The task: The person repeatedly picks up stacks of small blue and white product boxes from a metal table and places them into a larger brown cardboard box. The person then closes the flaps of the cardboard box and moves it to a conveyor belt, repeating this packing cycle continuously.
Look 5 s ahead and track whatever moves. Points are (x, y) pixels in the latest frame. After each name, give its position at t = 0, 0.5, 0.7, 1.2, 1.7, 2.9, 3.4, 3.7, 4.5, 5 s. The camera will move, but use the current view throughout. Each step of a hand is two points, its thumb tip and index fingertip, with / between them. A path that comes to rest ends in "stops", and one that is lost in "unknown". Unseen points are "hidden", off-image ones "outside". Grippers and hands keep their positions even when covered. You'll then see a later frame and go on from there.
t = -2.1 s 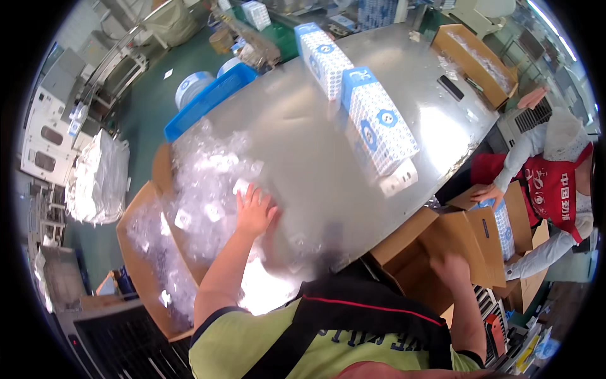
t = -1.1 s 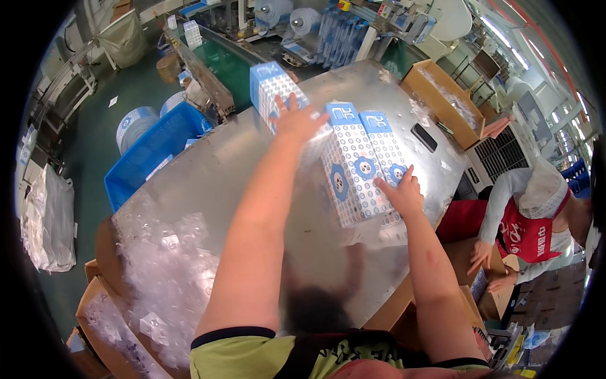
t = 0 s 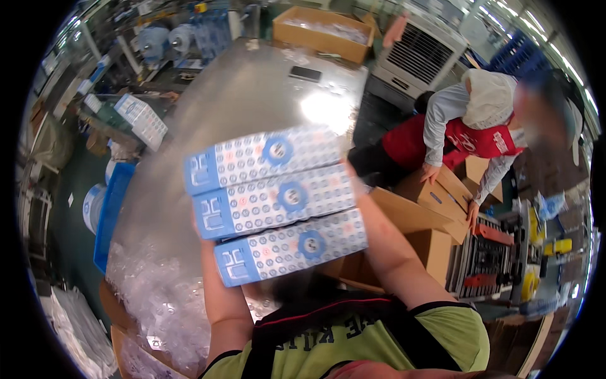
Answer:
blue and white product box: (265, 157) (413, 219) (399, 213) (376, 221) (377, 222) hidden hidden hidden hidden hidden
blue and white product box: (276, 200) (410, 260) (398, 244) (376, 248) (375, 246) hidden hidden hidden hidden hidden
blue and white product box: (292, 247) (407, 295) (401, 276) (378, 273) (373, 269) hidden hidden hidden hidden hidden
blue and white product box: (142, 120) (142, 120) (142, 120) (142, 120) (142, 120) (232, 166) (233, 116) (207, 157) (397, 175) (410, 223)
blue and white product box: hidden (150, 135) (150, 135) (150, 135) (150, 135) (150, 135) (177, 124) (185, 190) (413, 239) (421, 253)
blue and white product box: hidden hidden hidden hidden hidden (128, 113) (157, 131) (205, 228) (401, 285) (409, 281)
left hand: (196, 197)/(208, 186) (351, 236)/(359, 242) (362, 233)/(348, 213) (369, 265)/(370, 235) (268, 292)/(255, 290) (204, 152)/(190, 146) (192, 132)/(164, 128) (278, 258)/(260, 224) (296, 202)/(315, 194) (375, 261)/(368, 221)
right hand: (331, 142)/(307, 144) (476, 221)/(463, 214) (446, 239)/(455, 214) (391, 271)/(393, 235) (390, 264)/(387, 233) (260, 192)/(256, 153) (240, 138)/(261, 106) (278, 170)/(256, 143) (485, 185)/(459, 177) (413, 262)/(425, 226)

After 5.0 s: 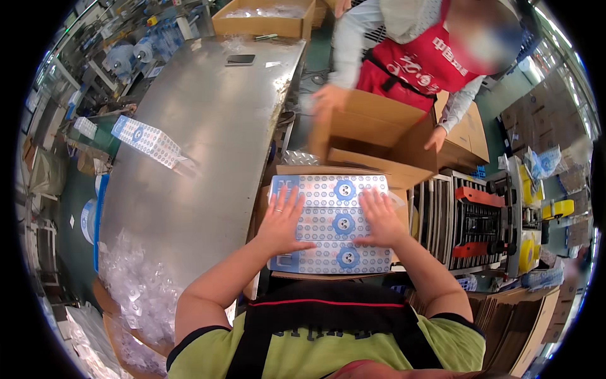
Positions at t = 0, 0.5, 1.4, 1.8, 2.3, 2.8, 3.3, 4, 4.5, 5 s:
brown cardboard carton: (331, 224) (331, 224) (357, 227) (383, 232) (465, 212) (488, 217) (500, 231) hidden hidden hidden
brown cardboard carton: hidden hidden hidden (531, 339) (531, 339) (531, 339) (525, 347) (430, 239) (370, 242) (383, 225)
left hand: (308, 235)/(294, 193) (299, 229)/(283, 196) (323, 222)/(304, 195) (338, 227)/(329, 215) (445, 203)/(437, 189) (379, 252)/(371, 256) (342, 239)/(340, 237) (319, 241)/(313, 210) (305, 222)/(286, 211) (359, 309)/(352, 294)
right hand: (356, 235)/(367, 194) (351, 229)/(364, 199) (386, 208)/(398, 190) (390, 241)/(399, 226) (466, 213)/(471, 208) (472, 237)/(479, 232) (521, 336)/(529, 341) (514, 280)/(519, 272) (404, 269)/(409, 266) (379, 257)/(381, 251)

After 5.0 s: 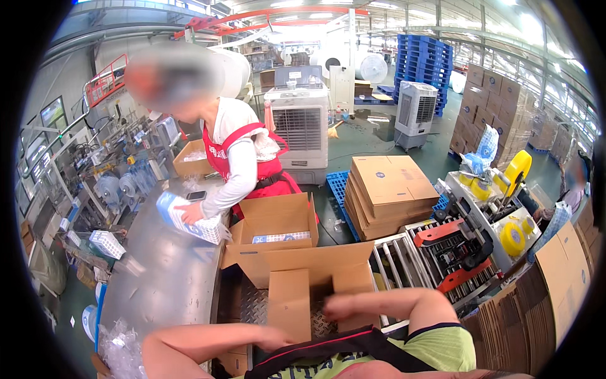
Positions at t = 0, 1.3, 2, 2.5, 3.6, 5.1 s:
blue and white product box: hidden hidden hidden hidden (81, 245) (129, 254)
brown cardboard carton: (320, 292) (324, 296) (291, 305) (300, 307) (296, 303) (247, 284)
left hand: (298, 354)/(302, 349) (280, 301)/(276, 289) (237, 315)/(243, 319) (170, 344)/(155, 347) (192, 335)/(186, 329) (163, 246)/(159, 243)
right hand: (329, 319)/(332, 315) (282, 326)/(286, 316) (327, 303)/(340, 286) (324, 307)/(337, 284) (325, 299)/(336, 279) (230, 278)/(231, 265)

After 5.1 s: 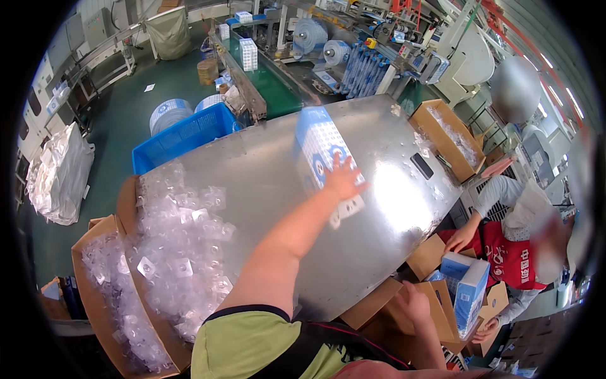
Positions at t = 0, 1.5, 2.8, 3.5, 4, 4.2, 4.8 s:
blue and white product box: (327, 156) (314, 249) (310, 260) (377, 310) (402, 375) (398, 373) (383, 352)
blue and white product box: (248, 54) (318, 150) (312, 222) (392, 265) (428, 357) (425, 353) (400, 330)
blue and white product box: hidden (252, 56) (316, 177) (412, 217) (453, 333) (447, 330) (417, 309)
left hand: (370, 187)/(361, 172) (335, 284)/(344, 245) (348, 298)/(355, 259) (331, 201)/(339, 196) (398, 316)/(404, 319) (386, 314)/(391, 318) (375, 341)/(398, 310)
right hand: (397, 296)/(406, 283) (325, 178)/(349, 149) (362, 213)/(361, 178) (443, 256)/(433, 250) (470, 352)/(468, 347) (474, 349)/(470, 343) (396, 357)/(419, 328)

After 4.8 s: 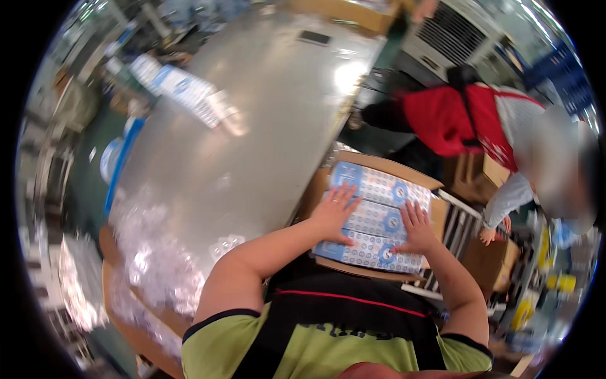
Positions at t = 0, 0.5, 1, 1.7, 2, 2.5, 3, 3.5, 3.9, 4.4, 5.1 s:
blue and white product box: (187, 93) (187, 93) (187, 93) (187, 93) (187, 93) (225, 77) (205, 139) (238, 129) (420, 195) (379, 198) (397, 214)
blue and white product box: (147, 71) (147, 71) (147, 71) (147, 71) (147, 71) (173, 80) (205, 170) (239, 170) (403, 243) (371, 228) (384, 238)
blue and white product box: hidden hidden (121, 103) (121, 103) (121, 103) (145, 87) (195, 203) (242, 219) (380, 283) (360, 259) (374, 264)
brown cardboard carton: (374, 218) (374, 218) (374, 218) (374, 218) (374, 218) (374, 218) (374, 218) (374, 218) (374, 218) (374, 218) (397, 244)
small clear plastic packet: (227, 246) (227, 246) (239, 237) hidden hidden hidden hidden hidden hidden hidden hidden
left hand: (351, 243)/(357, 196) (267, 244)/(245, 227) (243, 243)/(238, 235) (361, 216)/(364, 211) (236, 147)/(229, 136) (190, 90)/(166, 84) (258, 234)/(266, 207) (193, 165)/(206, 158) (336, 194)/(342, 197) (346, 236)/(347, 195) (332, 199)/(320, 190)
right hand: (392, 252)/(404, 207) (378, 232)/(380, 205) (249, 195)/(240, 193) (392, 196)/(388, 189) (268, 137)/(258, 106) (233, 91)/(262, 64) (269, 153)/(254, 111) (318, 117)/(295, 118) (489, 210)/(474, 198) (380, 252)/(403, 216) (443, 267)/(457, 261)

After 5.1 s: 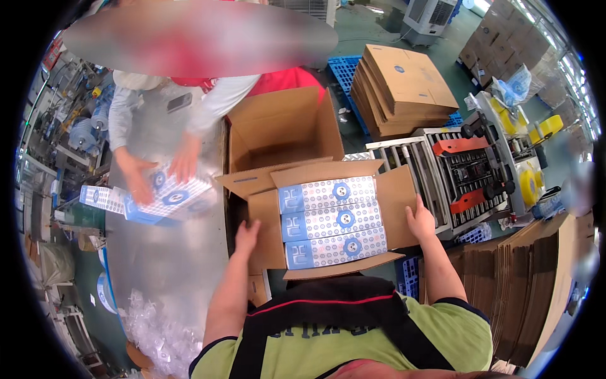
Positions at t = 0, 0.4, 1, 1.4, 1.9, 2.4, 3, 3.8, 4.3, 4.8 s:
brown cardboard carton: (331, 222) (334, 213) (371, 209) (444, 170) (447, 171) (464, 167) (493, 175) (493, 175) hidden hidden
brown cardboard carton: hidden hidden (561, 275) (561, 275) (561, 275) (561, 275) (552, 268) (530, 234) (325, 288) (347, 263)
left hand: (260, 220)/(252, 218) (327, 255)/(325, 221) (326, 220)/(311, 208) (413, 173)/(401, 163) (416, 169)/(405, 158) (437, 184)/(431, 182) (324, 252)/(319, 256) (320, 255)/(312, 221) (271, 271)/(257, 269) (299, 282)/(292, 278)
right hand: (404, 209)/(416, 194) (348, 215)/(351, 200) (378, 215)/(381, 200) (438, 172)/(443, 162) (441, 171)/(450, 163) (464, 165)/(469, 160) (509, 247)/(509, 246) (507, 279)/(525, 289) (412, 231)/(423, 213) (396, 207)/(397, 184)

